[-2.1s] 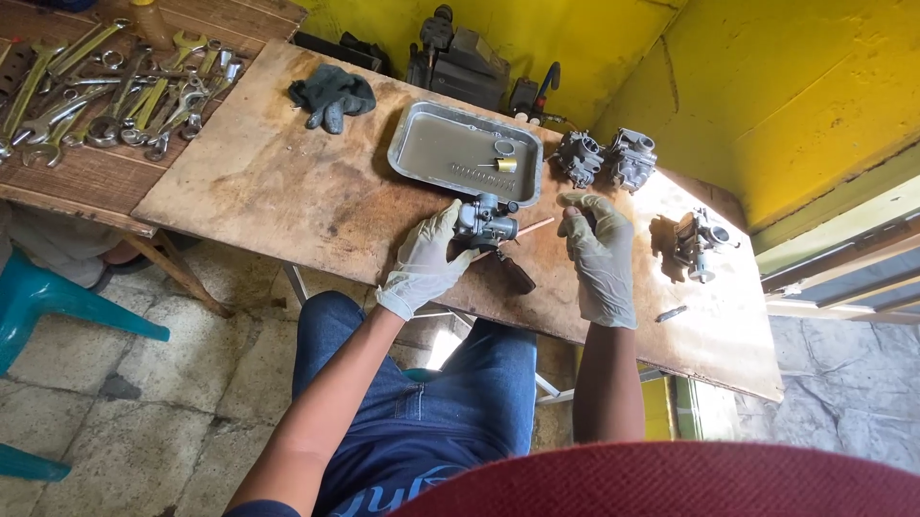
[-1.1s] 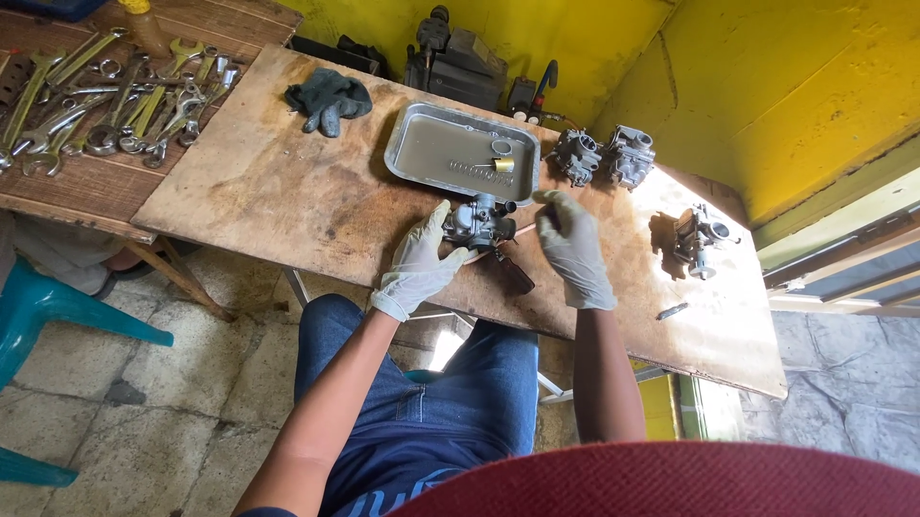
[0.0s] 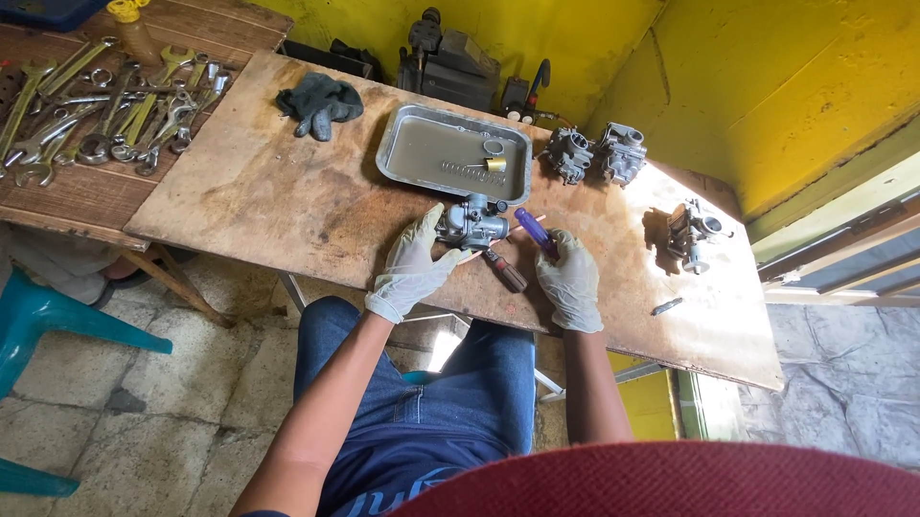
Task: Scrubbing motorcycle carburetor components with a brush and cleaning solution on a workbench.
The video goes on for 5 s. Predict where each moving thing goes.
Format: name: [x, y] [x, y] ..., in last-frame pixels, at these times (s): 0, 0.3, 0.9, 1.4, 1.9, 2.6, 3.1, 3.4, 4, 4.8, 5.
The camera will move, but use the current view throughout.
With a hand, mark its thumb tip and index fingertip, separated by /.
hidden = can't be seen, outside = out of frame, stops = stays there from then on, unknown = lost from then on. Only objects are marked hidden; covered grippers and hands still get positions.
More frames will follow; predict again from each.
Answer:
purple-handled screwdriver: [538, 234] [532, 240] [520, 232] hidden hidden hidden [549, 257] stops
brown-handled screwdriver: [502, 269] [502, 269] [502, 269] [502, 269] [517, 269] [533, 276] [519, 272] stops
pink toothbrush: [510, 233] [510, 233] [510, 233] [510, 233] [515, 226] [536, 210] [574, 146] [565, 117] [466, 112] [489, 53] [493, 92]
round grey carburetor cap: [493, 146] [493, 146] [493, 146] [493, 146] [493, 146] [493, 146] [493, 146] [493, 146] [482, 146] [467, 146] [443, 143]
left hand: [457, 257]/[442, 205] [455, 252]/[438, 203] [450, 242]/[436, 200] [461, 247]/[444, 197] [464, 246]/[458, 204] [461, 249]/[453, 199] [466, 245]/[452, 193] [464, 230]/[447, 178] [447, 178]/[426, 126] [480, 152]/[477, 128] [456, 143]/[455, 117]
right hand: [540, 251]/[546, 236] [536, 258]/[546, 240] [516, 237]/[513, 217] [510, 244]/[511, 233] [511, 250]/[516, 242] [527, 239]/[526, 242] [547, 198]/[544, 200] [533, 183]/[536, 179] [486, 148]/[498, 148] [465, 132]/[466, 132] [499, 150]/[505, 139]

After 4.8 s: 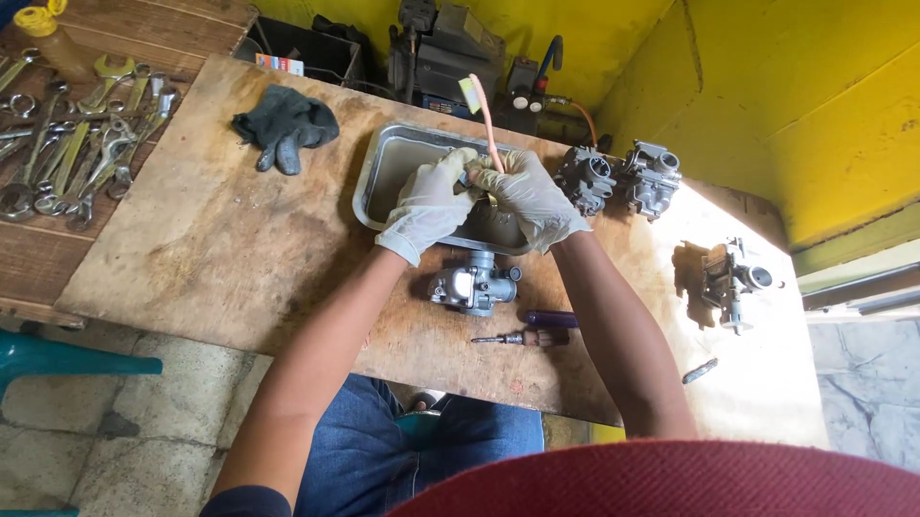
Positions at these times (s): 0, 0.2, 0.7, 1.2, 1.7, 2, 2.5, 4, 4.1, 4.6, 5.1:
pink toothbrush: [489, 132] [490, 156] [496, 171] [476, 196] [479, 186] [477, 195] [475, 197] [497, 182] [492, 182] [473, 195] [479, 194]
round grey carburetor cap: [466, 175] [438, 170] [425, 165] [435, 173] [434, 178] [436, 176] [436, 176] [427, 184] stops
left hand: [481, 192]/[478, 161] [452, 181]/[451, 148] [437, 185]/[448, 142] [437, 193]/[458, 165] [459, 188]/[450, 171] [465, 191]/[454, 167] [441, 201]/[451, 167] [430, 208]/[435, 180] [431, 208]/[436, 179] [448, 215]/[454, 183] [450, 215]/[451, 185]
right hand: [462, 175]/[463, 175] [504, 185]/[512, 169] [528, 198]/[523, 186] [506, 210]/[502, 203] [506, 201]/[500, 191] [508, 204]/[502, 198] [514, 210]/[505, 200] [521, 203]/[514, 186] [519, 204]/[511, 189] [494, 209]/[489, 195] [507, 210]/[501, 196]

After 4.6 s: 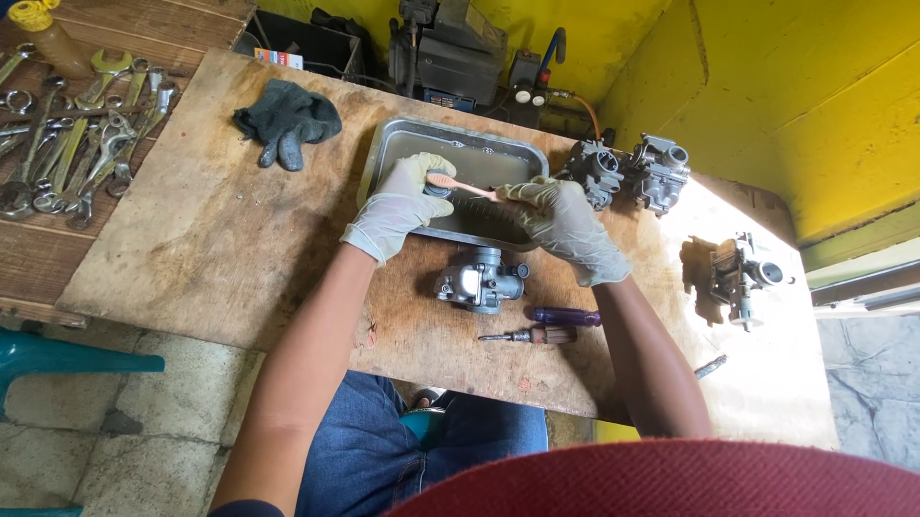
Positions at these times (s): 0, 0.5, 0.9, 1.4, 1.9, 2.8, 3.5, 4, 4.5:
pink toothbrush: [477, 191] [484, 190] [482, 193] [483, 183] [517, 188] [455, 189] hidden hidden hidden
left hand: [452, 212]/[458, 179] [454, 211]/[455, 181] [459, 212]/[462, 176] [466, 216]/[467, 180] [458, 208]/[459, 172] [458, 194]/[454, 159] [401, 165]/[378, 113] stops
right hand: [499, 205]/[494, 191] [513, 206]/[507, 192] [515, 205]/[509, 192] [506, 198]/[504, 183] [540, 199]/[541, 192] [432, 187]/[444, 189] [444, 179]/[447, 171] [432, 167]/[441, 170] [436, 182]/[440, 160]

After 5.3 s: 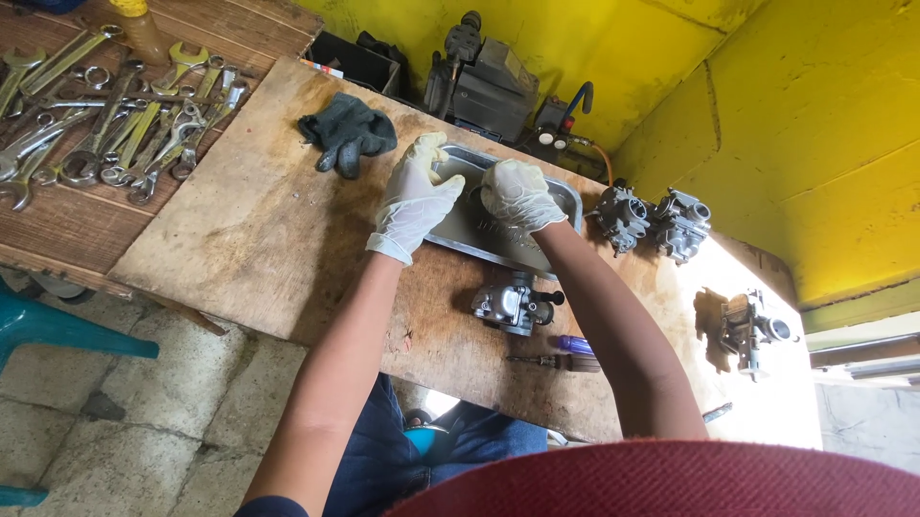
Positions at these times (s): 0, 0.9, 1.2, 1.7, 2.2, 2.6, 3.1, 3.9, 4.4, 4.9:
pink toothbrush: hidden hidden [558, 200] [570, 224] [582, 232] [561, 243] stops
round grey carburetor cap: hidden [502, 198] [540, 212] [583, 230] [622, 247] [652, 260] [622, 292] hidden hidden hidden
brass throttle slide: [541, 227] [541, 227] [541, 227] [541, 227] [541, 227] [541, 227] [541, 227] hidden hidden [506, 198]
left hand: [456, 183]/[442, 143] [466, 189]/[453, 150] [462, 178]/[456, 140] [468, 189]/[461, 150] [472, 192]/[465, 153] [473, 192]/[467, 154] [474, 193]/[467, 154] [481, 203]/[480, 170] [480, 200]/[475, 166] [479, 198]/[473, 165]
right hand: [483, 195]/[499, 186] [508, 203]/[513, 189] [518, 189]/[535, 206] [565, 245]/[575, 232] [582, 254]/[583, 251] [661, 259]/[665, 258] [629, 298]/[615, 285] [524, 218]/[534, 216] [514, 225]/[509, 203] [500, 216]/[495, 200]

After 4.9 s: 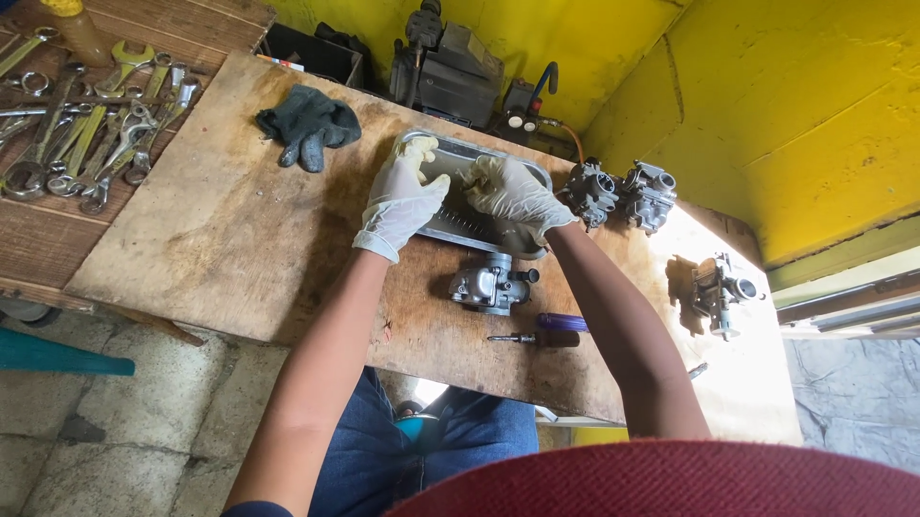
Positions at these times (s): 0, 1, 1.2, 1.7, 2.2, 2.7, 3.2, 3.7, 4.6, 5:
brass throttle slide: [476, 180] [496, 167] [500, 168] [495, 171] [466, 172] [454, 160] [453, 160] [454, 163] [466, 172] [473, 174]
thin metal needle: hidden hidden hidden hidden hidden hidden hidden [491, 208] [580, 254] [575, 253]
left hand: [448, 180]/[440, 148] [449, 181]/[441, 148] [453, 182]/[443, 148] [463, 193]/[454, 147] [470, 191]/[472, 155] [467, 179]/[458, 151] [467, 178]/[457, 149] [466, 183]/[459, 152] [470, 199]/[466, 169] [477, 201]/[473, 170]
right hand: [471, 198]/[465, 182] [486, 167]/[485, 158] [504, 147]/[500, 155] [498, 147]/[493, 158] [470, 160]/[469, 175] [467, 214]/[455, 209] [469, 217]/[462, 209] [503, 211]/[500, 199] [603, 256]/[594, 247] [614, 236]/[614, 231]

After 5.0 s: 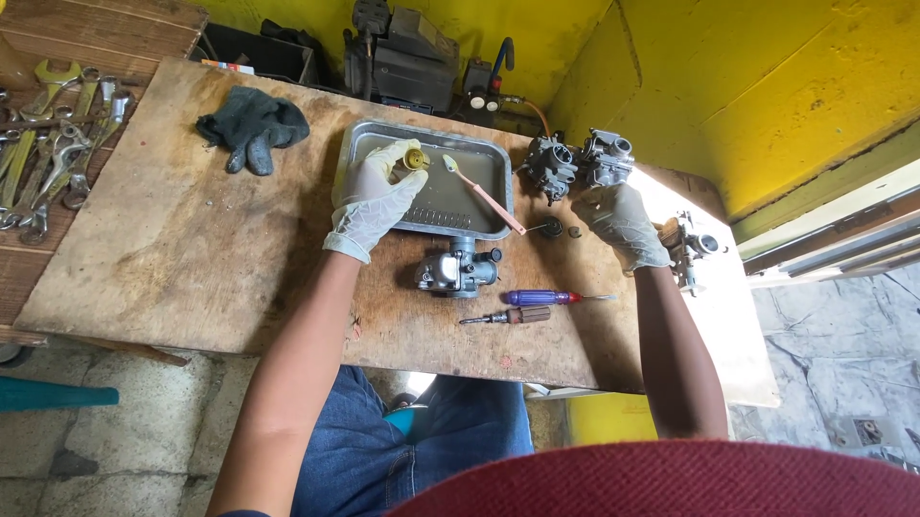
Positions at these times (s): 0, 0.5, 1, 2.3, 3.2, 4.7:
pink toothbrush: [486, 198] [486, 198] [486, 198] [486, 198] [476, 193] [467, 186]
brass throttle slide: [415, 158] [442, 173] [462, 173] hidden hidden hidden
left hand: [427, 185]/[419, 154] [455, 190]/[449, 162] [455, 197]/[449, 168] [450, 190]/[446, 170] [378, 147]/[390, 133] [372, 142]/[371, 130]
right hand: [573, 205]/[573, 201] [468, 181]/[461, 179] [467, 171]/[470, 173] [541, 213]/[535, 209] [497, 227]/[494, 217] [466, 199]/[464, 182]

